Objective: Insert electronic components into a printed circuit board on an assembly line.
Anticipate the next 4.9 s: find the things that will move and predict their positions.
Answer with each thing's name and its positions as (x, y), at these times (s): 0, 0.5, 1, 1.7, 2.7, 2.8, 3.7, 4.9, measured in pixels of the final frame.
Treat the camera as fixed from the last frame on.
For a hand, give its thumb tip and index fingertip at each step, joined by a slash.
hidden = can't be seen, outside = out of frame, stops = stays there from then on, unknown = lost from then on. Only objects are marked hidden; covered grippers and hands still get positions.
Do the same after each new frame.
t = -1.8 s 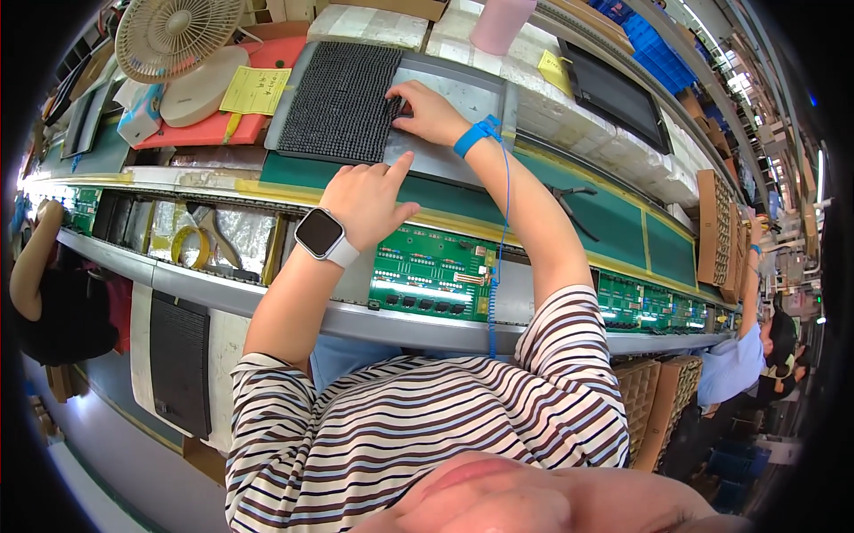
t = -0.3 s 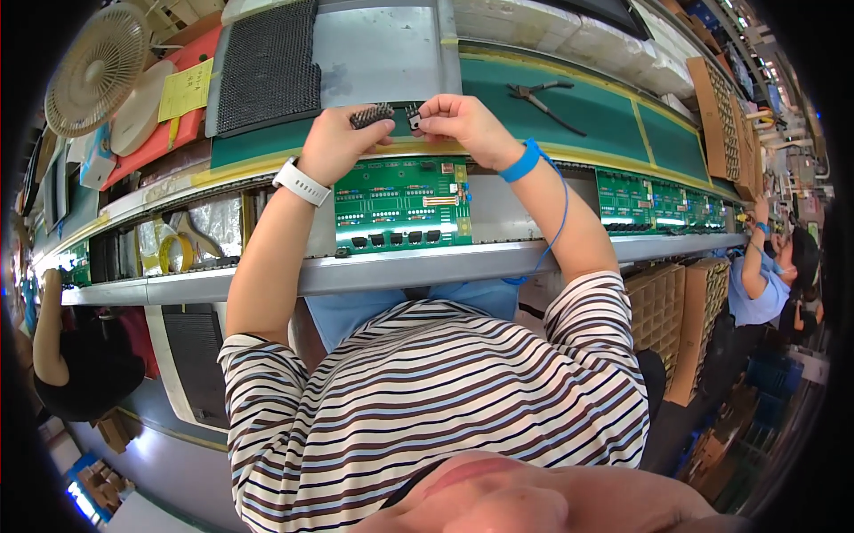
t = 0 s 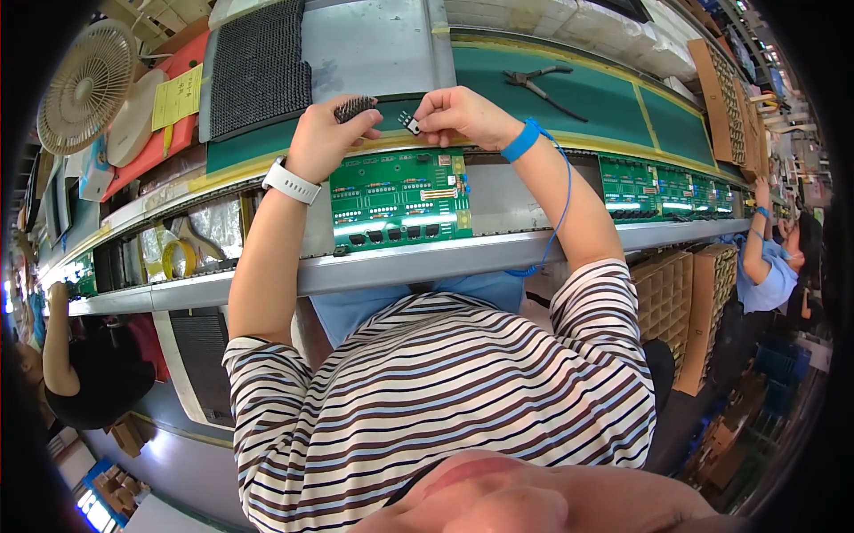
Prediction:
bunch of black connectors: (354, 108) (352, 106) (353, 107) (331, 96) (371, 114) (367, 112) (342, 100) (336, 107)
small black connector: (408, 123) (407, 149) (403, 148) (389, 135) hidden hidden hidden hidden
left hand: (377, 112)/(376, 110) (375, 111)/(371, 109) (374, 109)/(369, 109) (354, 94)/(351, 97) (389, 117)/(384, 117) (391, 114)/(388, 117) (359, 101)/(365, 103) (354, 105)/(359, 98)
right hand: (421, 123)/(419, 125) (409, 140)/(401, 139) (406, 153)/(398, 146) (394, 126)/(388, 126) (394, 139)/(400, 122) (389, 133)/(395, 116) (401, 141)/(393, 143) (397, 156)/(397, 149)

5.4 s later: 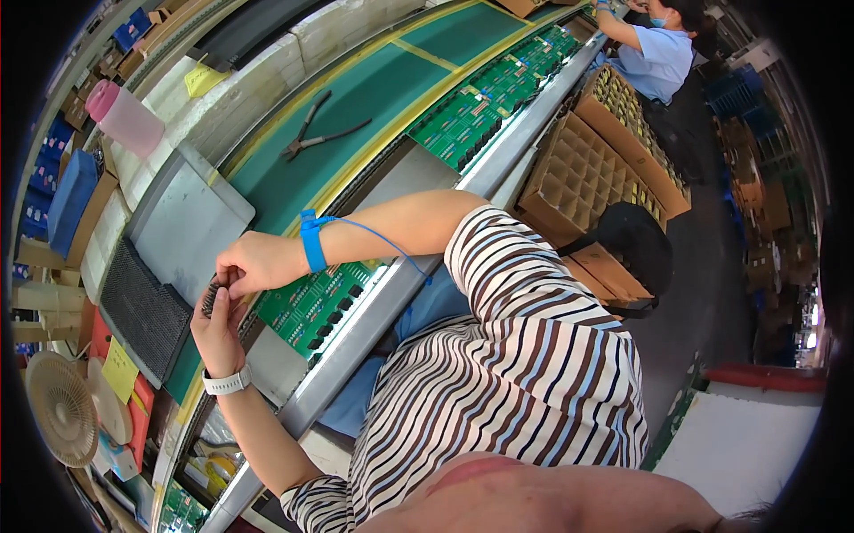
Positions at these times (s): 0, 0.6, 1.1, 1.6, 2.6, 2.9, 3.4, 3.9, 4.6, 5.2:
green circuit board: (314, 304) (314, 304) (314, 304) (314, 304) (314, 304) (314, 304) (314, 304) (295, 303) (375, 202) (417, 162)
green circuit board: (175, 514) (175, 514) (175, 514) (175, 514) (175, 514) (175, 514) (175, 514) (186, 512) (194, 480) (239, 403)
bunch of black connectors: (211, 298) (195, 300) (204, 295) (205, 294) (184, 304) (190, 300) (186, 296) (174, 492) (190, 485) (190, 416)
small black connector: hidden (245, 280) (265, 289) hidden hidden hidden hidden hidden hidden hidden
left hand: (219, 290)/(221, 275) (204, 287)/(205, 277) (212, 285)/(211, 276) (214, 284)/(214, 273) (191, 288)/(196, 284) (198, 285)/(201, 278) (191, 288)/(193, 279) (172, 481)/(168, 483) (188, 478)/(185, 477) (259, 401)/(246, 387)
right hand: (235, 295)/(227, 283) (248, 275)/(246, 279) (261, 282)/(258, 286) (264, 288)/(258, 292) (249, 287)/(247, 291) (256, 293)/(253, 299) (258, 297)/(250, 303) (296, 351)/(271, 355) (361, 269)/(358, 259) (379, 222)/(370, 212)

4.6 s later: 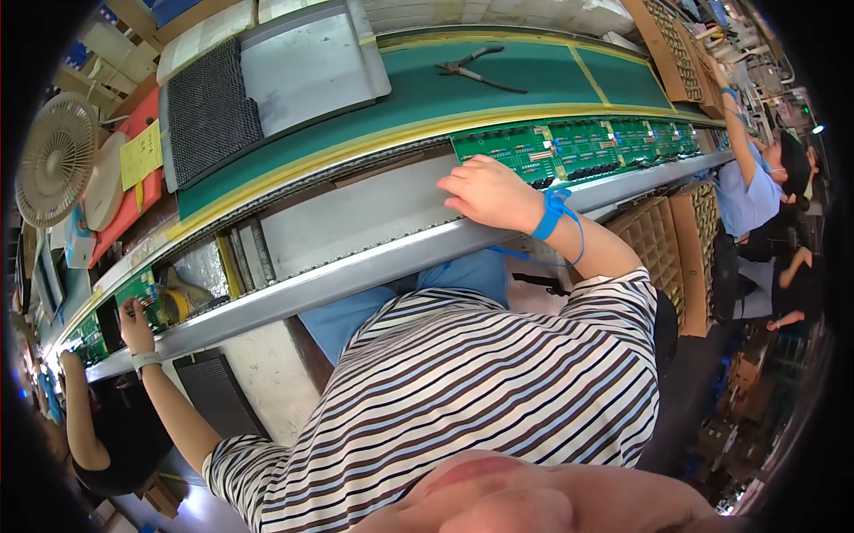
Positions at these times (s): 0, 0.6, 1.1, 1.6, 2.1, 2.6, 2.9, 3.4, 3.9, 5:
green circuit board: (504, 157) (551, 151) stops
green circuit board: (139, 305) (248, 253) (350, 212) stops
bunch of black connectors: (131, 308) (184, 238) (309, 135) (300, 150) (286, 144) (292, 146) (300, 149) (305, 151) hidden (270, 144)
small black connector: hidden hidden hidden (347, 136) (363, 161) (361, 160) hidden hidden hidden hidden
small black connector: hidden hidden hidden hidden hidden hidden hidden (336, 143) (346, 167) hidden
left hand: (134, 300)/(131, 298) (271, 261)/(265, 241) (328, 132)/(339, 118) (322, 142)/(318, 124) (302, 139)/(313, 133) (307, 140)/(318, 131) (317, 141)/(324, 130) (325, 147)/(322, 126) unknown
right hand: (450, 202)/(453, 193) (486, 176)/(485, 163) (332, 161)/(328, 142) (353, 137)/(347, 135) (366, 155)/(356, 157) (366, 155)/(355, 157) (358, 163)/(347, 159) (342, 145)/(337, 142) (346, 159)/(339, 160) (329, 161)/(321, 166)

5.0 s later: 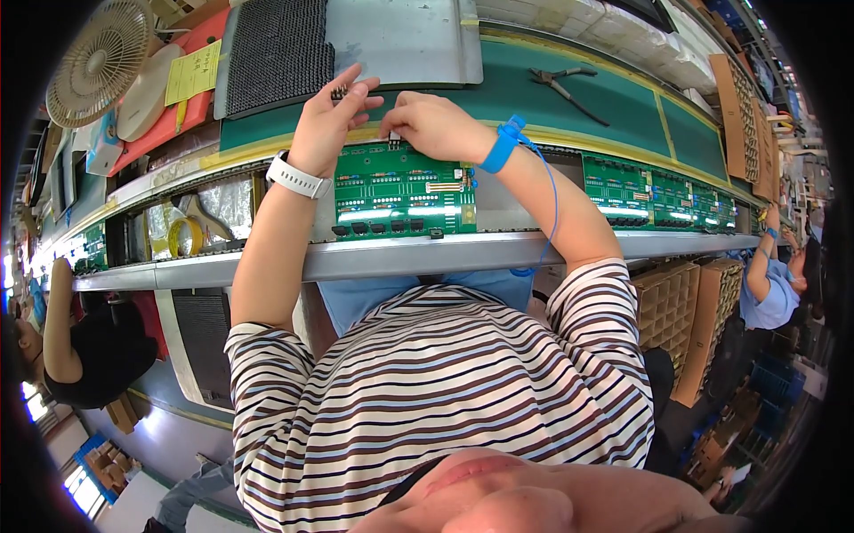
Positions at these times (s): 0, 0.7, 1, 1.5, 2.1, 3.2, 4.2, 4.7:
bunch of black connectors: (339, 95) (359, 100) (356, 97) (333, 90) (342, 93) hidden hidden hidden
left hand: (362, 84)/(358, 69) (378, 93)/(389, 79) (371, 89)/(374, 72) (359, 82)/(351, 60) (365, 82)/(369, 69) (330, 77)/(311, 56) (297, 73)/(278, 46) (294, 71)/(275, 47)
right hand: (396, 131)/(387, 133) (369, 119)/(369, 105) (371, 101)/(368, 101) (377, 136)/(371, 136) (360, 113)/(360, 94) (363, 138)/(355, 136) (330, 52)/(319, 46) (319, 52)/(311, 46)

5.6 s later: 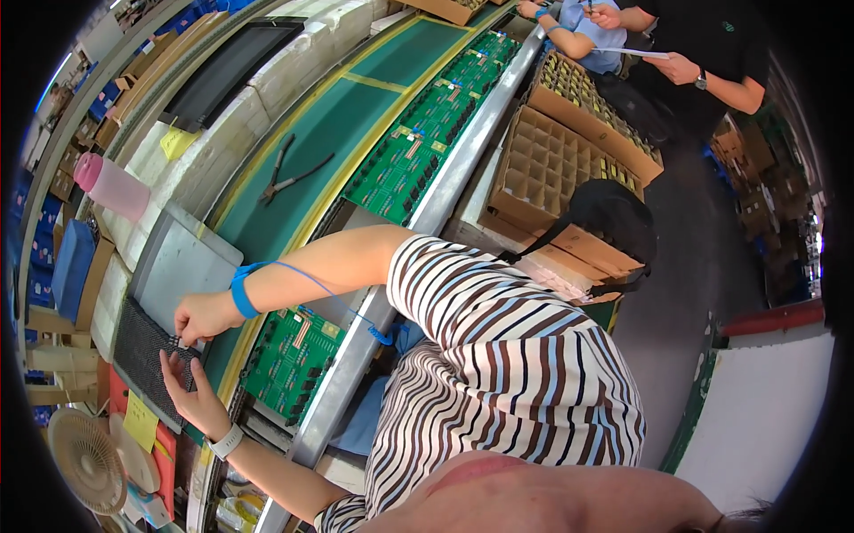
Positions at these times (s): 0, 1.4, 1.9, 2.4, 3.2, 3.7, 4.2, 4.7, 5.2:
green circuit board: (292, 362) (292, 362) (292, 362) (292, 362) (292, 362) (292, 362) (292, 362) (308, 309) (339, 262)
small black connector: (183, 346) (214, 359) (218, 355) (227, 350) (244, 372) hidden hidden hidden hidden
left hand: (190, 362)/(163, 352) (175, 366)/(155, 361) (182, 365)/(162, 359) (187, 365)/(166, 361) (182, 364)/(166, 362) (188, 361)/(169, 360) (191, 360)/(173, 358) (194, 361)/(173, 355) (219, 354)/(195, 342)
right hand: (186, 348)/(185, 344) (216, 355)/(212, 357) (220, 351)/(216, 355) (223, 344)/(225, 350) (234, 366)/(236, 369) (237, 368)/(236, 370) (266, 402)/(256, 397) (340, 406)/(321, 390) (348, 365)/(339, 343)

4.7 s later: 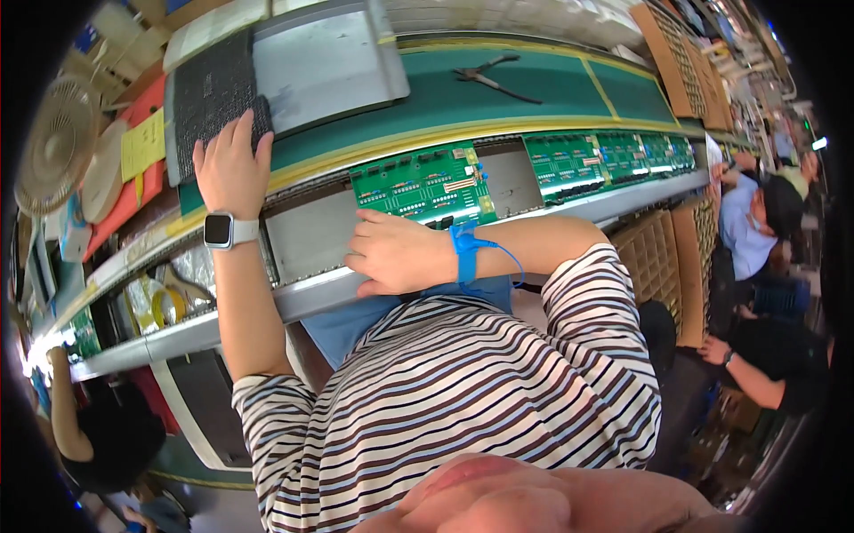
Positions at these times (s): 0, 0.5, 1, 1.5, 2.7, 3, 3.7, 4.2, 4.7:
green circuit board: (422, 191) (475, 181) (520, 167) (543, 163) stops
green circuit board: (83, 340) (83, 340) (83, 340) (83, 340) (103, 325) (115, 326) (162, 295) (223, 268) (296, 237)
left hand: (265, 136)/(249, 113) (296, 151)/(284, 121) (305, 160)/(297, 129) (128, 301)/(123, 298) (140, 316)/(125, 323) (158, 313)/(134, 311) (231, 310)/(200, 279) (318, 306)/(292, 258) (402, 285)/(386, 232)
right hand: (365, 294)/(361, 265) (406, 265)/(414, 241) (451, 223)/(465, 208) (441, 242)/(440, 228) (444, 233)/(443, 227) (436, 221)/(432, 214) (269, 99)/(270, 84) (261, 117)/(260, 92) (275, 122)/(256, 102)

